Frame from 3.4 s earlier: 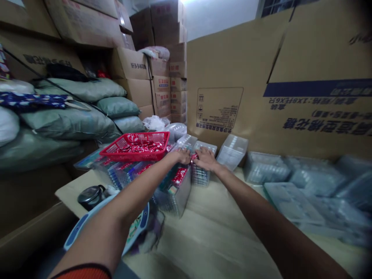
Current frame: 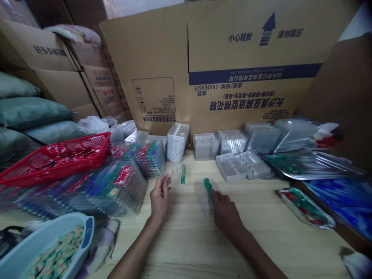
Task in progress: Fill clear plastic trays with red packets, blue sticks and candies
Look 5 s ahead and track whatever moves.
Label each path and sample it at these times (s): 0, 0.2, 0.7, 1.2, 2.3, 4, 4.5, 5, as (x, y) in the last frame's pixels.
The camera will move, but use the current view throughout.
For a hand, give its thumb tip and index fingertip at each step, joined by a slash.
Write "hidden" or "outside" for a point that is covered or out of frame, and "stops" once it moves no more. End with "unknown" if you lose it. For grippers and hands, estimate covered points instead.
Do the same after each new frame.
clear lid with green strip: (183, 174) (186, 161) (185, 173) (182, 177) (177, 185) (177, 185) (177, 185) (180, 167)
clear lid with green strip: (207, 194) (211, 199) (203, 187) (207, 198) (204, 188) hidden hidden (199, 170)
clear lid with green strip: hidden hidden hidden (224, 185) (225, 183) hidden hidden (199, 169)
left hand: (166, 182)/(167, 176) (186, 169)/(188, 163) (241, 175)/(240, 166) (181, 190)/(180, 181) (194, 202)/(198, 204) (198, 199)/(199, 189) (199, 190)/(196, 183) (193, 184)/(189, 174)
right hand: (221, 209)/(211, 190) (217, 209)/(216, 191) (213, 200)/(211, 192) (229, 194)/(230, 185) (230, 191)/(230, 186) unknown

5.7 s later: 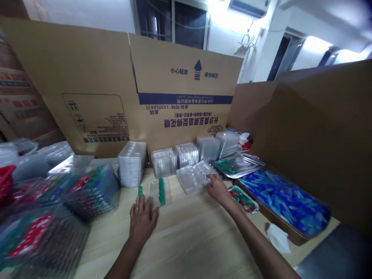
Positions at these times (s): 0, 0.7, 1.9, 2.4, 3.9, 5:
stack of empty clear trays: (187, 153) (186, 154) (185, 156) hidden (173, 250) (162, 276)
left hand: (154, 207)/(150, 199) (153, 208)/(151, 202) (153, 210)/(152, 204) (153, 210)/(153, 204) (160, 247)/(161, 246) (152, 269)/(155, 272)
right hand: (211, 183)/(206, 175) (178, 156)/(180, 151) (182, 163)/(180, 151) unknown

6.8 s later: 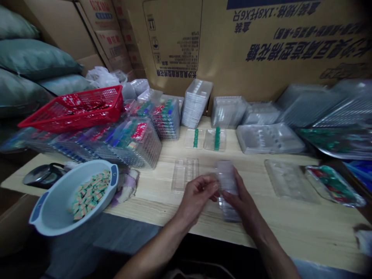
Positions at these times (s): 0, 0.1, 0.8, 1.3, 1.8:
stack of empty clear trays: (228, 190) (228, 189) (263, 185) (256, 178) (250, 187)
empty clear tray: hidden hidden (218, 177) (218, 173) (223, 169)
left hand: (217, 183)/(215, 184) (225, 183)/(221, 184) (211, 170)/(206, 176) (223, 189)/(218, 177) (248, 179)/(241, 183)
right hand: (223, 190)/(231, 167) (222, 188)/(230, 167) (258, 183)/(262, 167) (249, 180)/(263, 163) (244, 188)/(250, 166)

